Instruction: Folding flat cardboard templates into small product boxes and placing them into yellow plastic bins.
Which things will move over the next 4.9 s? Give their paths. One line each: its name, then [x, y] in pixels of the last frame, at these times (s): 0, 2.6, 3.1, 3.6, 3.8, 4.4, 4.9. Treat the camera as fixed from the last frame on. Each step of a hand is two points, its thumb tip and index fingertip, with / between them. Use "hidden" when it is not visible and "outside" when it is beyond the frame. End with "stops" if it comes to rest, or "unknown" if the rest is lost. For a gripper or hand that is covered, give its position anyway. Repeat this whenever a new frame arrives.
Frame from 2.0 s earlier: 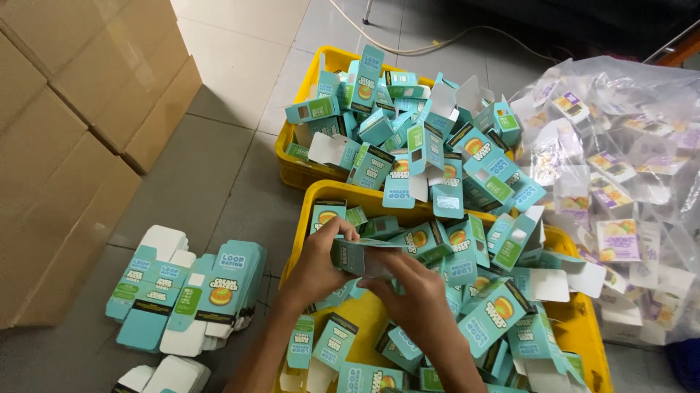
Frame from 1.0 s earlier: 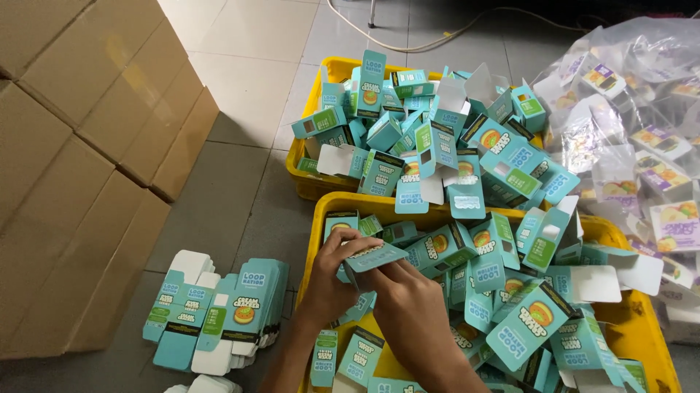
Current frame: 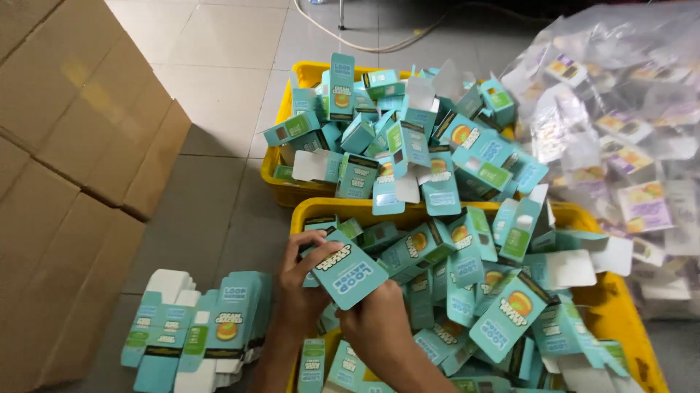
teal cracker box: [343, 269] [370, 82] stops
teal cracker box: hidden [377, 268] [356, 258] [334, 232] [349, 262] [344, 266] [329, 267]
white cardboard insert: hidden hidden hidden hidden [430, 332] [390, 296] [340, 284]
left hand: [350, 280]/[343, 246] [397, 275]/[373, 233] [361, 271]/[348, 247] [323, 267]/[312, 231] [338, 301]/[333, 244] [353, 289]/[342, 256] [346, 285]/[337, 254]

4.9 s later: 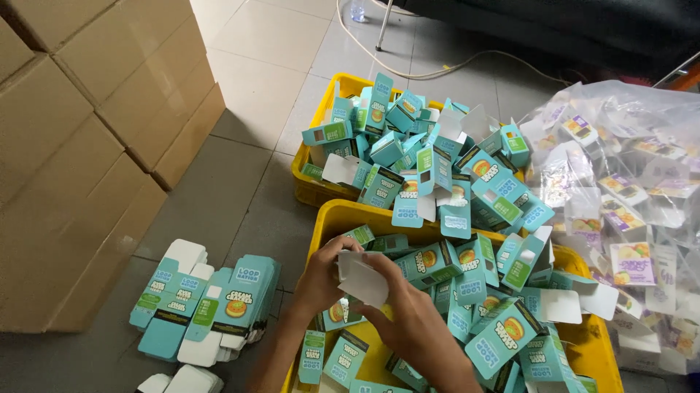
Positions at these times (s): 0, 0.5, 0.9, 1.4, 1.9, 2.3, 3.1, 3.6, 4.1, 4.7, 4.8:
teal cracker box: [350, 265] [358, 268] [363, 271] [364, 270] [362, 269] [360, 268] [360, 269] [367, 273] [366, 267] [357, 253] [355, 240]
left hand: [362, 284]/[361, 254] [362, 283]/[360, 253] [356, 281]/[362, 258] [352, 284]/[362, 258] [354, 284]/[361, 256] [355, 283]/[360, 255] [362, 274]/[357, 250] [355, 272]/[354, 259] [350, 269]/[351, 255] [347, 264]/[339, 249] [356, 258]/[331, 234]
right hand: [363, 319]/[367, 257] [388, 305]/[378, 272] [365, 294]/[357, 282] [366, 292]/[355, 271] [374, 290]/[359, 274] [373, 293]/[358, 269] [355, 299]/[358, 296] [348, 285]/[350, 276] [344, 287]/[345, 272] [344, 275]/[365, 247] [348, 258]/[353, 249]

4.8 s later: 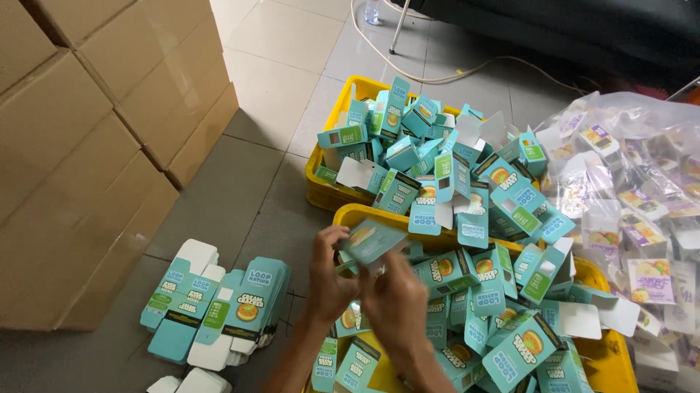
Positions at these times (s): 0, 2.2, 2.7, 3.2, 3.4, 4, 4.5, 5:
teal cracker box: [370, 243] [411, 145] stops
teal cracker box: hidden [414, 261] [409, 250] [402, 238] [401, 236] [412, 245] [439, 272] [436, 281]
white cardboard insert: hidden outside [381, 325] [389, 300] [400, 298] [444, 274] [467, 284] [459, 288]
left hand: [372, 262]/[348, 237] [391, 260]/[400, 245] [388, 255]/[386, 241] [386, 240]/[381, 232] [384, 240]/[378, 232] [397, 254]/[386, 229] [418, 279]/[409, 243] [418, 299]/[418, 264]
right hand: [366, 262]/[372, 254] outside [374, 370]/[397, 304] [391, 316]/[418, 277] [387, 337]/[417, 268] [441, 295]/[453, 270] [452, 288]/[475, 269] [449, 306]/[457, 276]

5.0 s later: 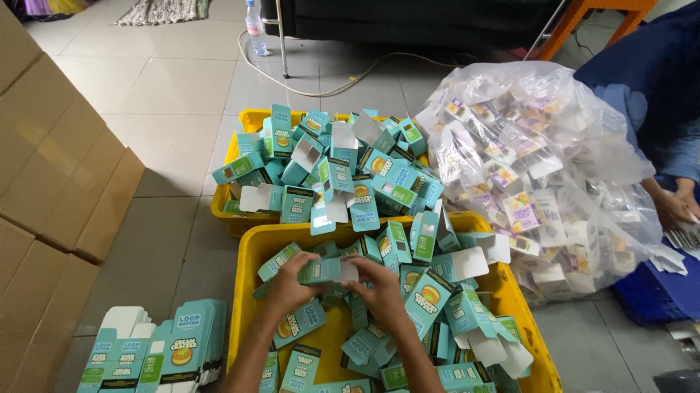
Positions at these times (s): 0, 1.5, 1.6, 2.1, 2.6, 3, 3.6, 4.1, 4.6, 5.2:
teal cracker box: [325, 272] [333, 277] [334, 277] [337, 273] [339, 273] [340, 273] [343, 280] [343, 276] [342, 274] [340, 266]
left hand: [329, 292]/[321, 262] [316, 285]/[325, 263] [315, 283]/[325, 263] [312, 280]/[322, 261] [314, 279]/[322, 262] [314, 279]/[324, 262] [318, 290]/[332, 267] [322, 283]/[331, 264] [325, 277]/[327, 262] [317, 276]/[323, 255]
right hand: [344, 289]/[344, 262] [347, 282]/[340, 271] [347, 280]/[342, 268] [347, 281]/[351, 277] [343, 281]/[351, 289] [343, 282]/[347, 286] [345, 292]/[341, 283] [345, 285]/[337, 284] [342, 306]/[337, 292] [320, 292]/[331, 280]

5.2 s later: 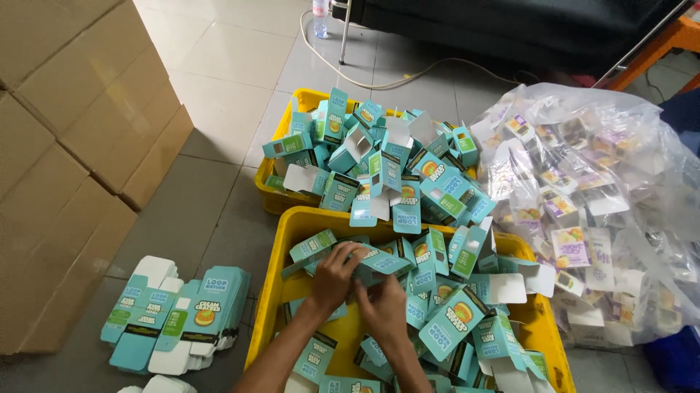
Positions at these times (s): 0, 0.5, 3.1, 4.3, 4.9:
teal cracker box: [377, 263] [386, 253] [327, 153] stops
teal cracker box: [331, 310] [331, 310] [341, 367] outside outside
left hand: [356, 268]/[367, 248] [363, 259]/[348, 223] outside/[348, 342] outside/[356, 392] outside
right hand: [359, 285]/[370, 275] [373, 272]/[380, 261] outside outside outside

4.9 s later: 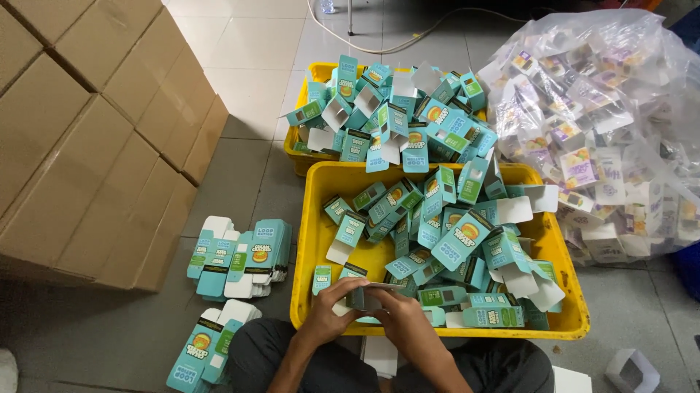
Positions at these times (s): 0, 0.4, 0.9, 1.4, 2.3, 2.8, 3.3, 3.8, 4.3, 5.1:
teal cracker box: [369, 297] [366, 294] [361, 288] [369, 296] [374, 293] [377, 288] [368, 194] [359, 103] stops
teal cracker box: [352, 273] [352, 273] [352, 273] [352, 273] [352, 273] [352, 273] [352, 273] [345, 283] [353, 284] [345, 245]
left hand: [366, 315]/[369, 283] [368, 315]/[365, 281] [362, 307]/[356, 280] [357, 311]/[362, 290] [349, 308]/[362, 294] [353, 305]/[346, 278] [343, 290]/[321, 268] [340, 296]/[333, 290] [357, 274]/[346, 270] [330, 250]/[330, 240]
right hand: [377, 318]/[369, 295] [375, 310]/[367, 293] [368, 329]/[384, 287] [364, 337]/[366, 331] [355, 314]/[357, 295] [357, 308]/[369, 307] [362, 183]/[375, 160] [377, 379]/[397, 347] [397, 364]/[408, 357] outside/[381, 359]

